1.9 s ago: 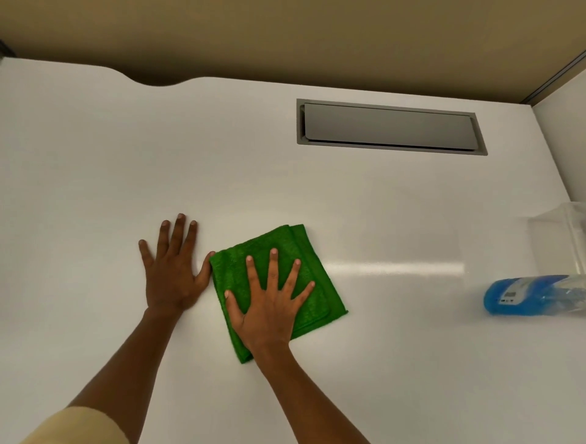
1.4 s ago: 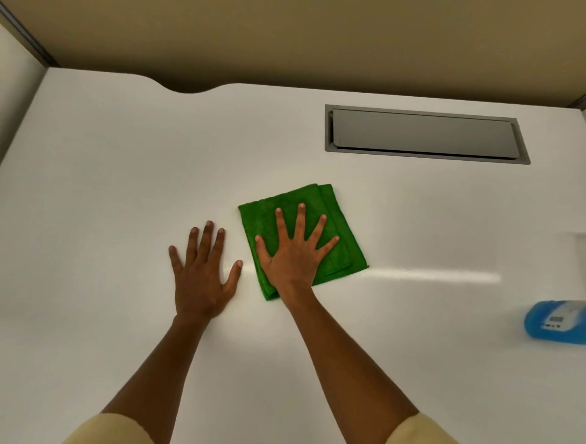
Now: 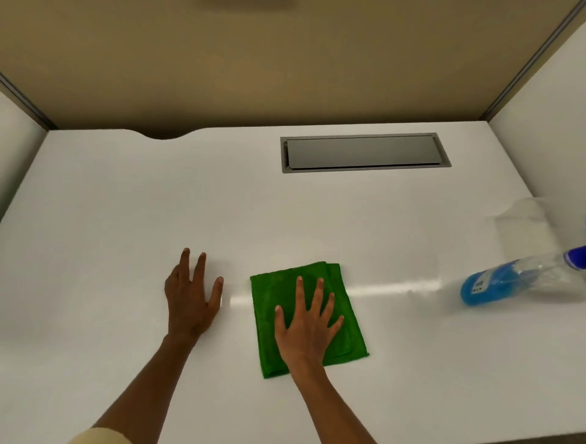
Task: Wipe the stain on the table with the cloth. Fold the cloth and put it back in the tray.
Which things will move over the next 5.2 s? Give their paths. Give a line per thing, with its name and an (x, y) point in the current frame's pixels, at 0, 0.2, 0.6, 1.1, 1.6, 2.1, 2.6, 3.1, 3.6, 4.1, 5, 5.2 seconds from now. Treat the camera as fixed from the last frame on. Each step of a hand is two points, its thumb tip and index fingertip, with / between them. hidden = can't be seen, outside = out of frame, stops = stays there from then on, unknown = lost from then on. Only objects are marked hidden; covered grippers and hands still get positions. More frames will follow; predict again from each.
green cloth: (307, 319) (307, 319) (300, 319) (303, 320) (309, 290) (312, 260) (318, 250) (313, 203) (310, 193) (323, 199) (334, 147) (355, 151)
left hand: (218, 281)/(201, 258) (241, 296)/(230, 286) (263, 316)/(255, 318) (267, 323)/(261, 326) (267, 288)/(262, 293) (268, 268)/(265, 239) (271, 241)/(265, 231) (286, 146)/(279, 134) (316, 106)/(315, 91) (297, 180)/(324, 201) (313, 130)/(325, 93) (332, 134)/(345, 103)
right hand: (278, 306)/(303, 279) (324, 296)/(346, 275) (337, 304)/(346, 297) (332, 308)/(337, 308) (339, 272)/(354, 250) (352, 250)/(348, 229) (362, 239)/(364, 231) (360, 217)/(353, 201) (319, 165)/(312, 148) (331, 179)/(325, 151) (381, 118)/(388, 101) (411, 117)/(401, 92)

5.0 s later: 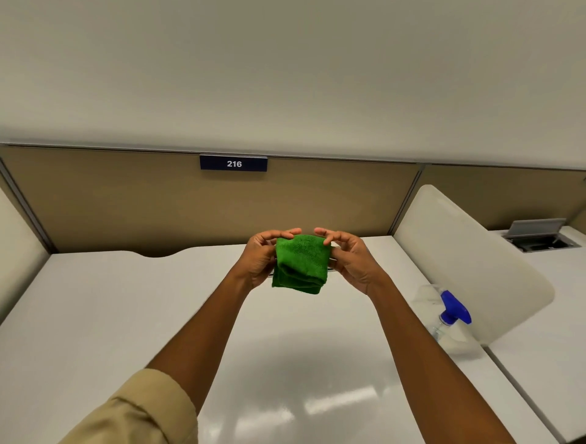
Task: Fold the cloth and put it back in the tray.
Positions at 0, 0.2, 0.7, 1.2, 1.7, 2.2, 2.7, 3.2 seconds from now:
green cloth: (301, 263) (312, 264) (385, 261) (467, 242) (489, 260) (480, 295) (468, 312) (467, 321)
left hand: (289, 254)/(295, 241) (298, 256)/(304, 244) (361, 250)/(372, 239) (445, 240)/(427, 230) (468, 259)/(446, 248) (458, 298)/(440, 291) (444, 313)/(425, 309) (443, 315)/(424, 315)
right hand: (321, 248)/(322, 243) (334, 248)/(328, 236) (380, 255)/(381, 242) (457, 237)/(458, 225) (480, 256)/(477, 249) (469, 294)/(466, 285) (456, 314)/(451, 303) (458, 321)/(455, 318)

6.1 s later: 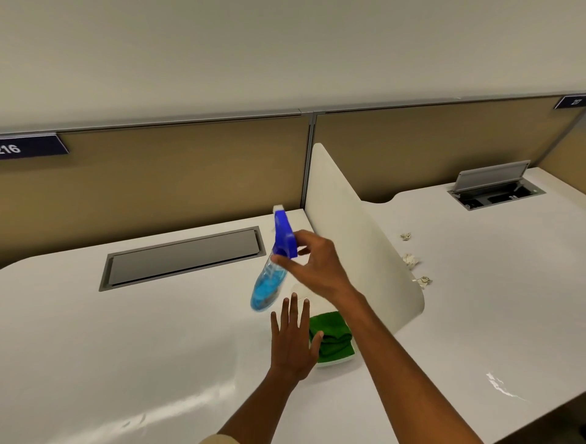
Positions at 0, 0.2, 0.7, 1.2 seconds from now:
blue spray bottle: (274, 265) (301, 245) (325, 270) (322, 279)
left hand: (321, 329)/(303, 299) (318, 328)/(299, 300) (315, 331)/(296, 308) (308, 333)/(292, 304)
right hand: (273, 257)/(281, 239) (300, 233)/(311, 217) (325, 257)/(337, 247) (319, 267)/(331, 258)

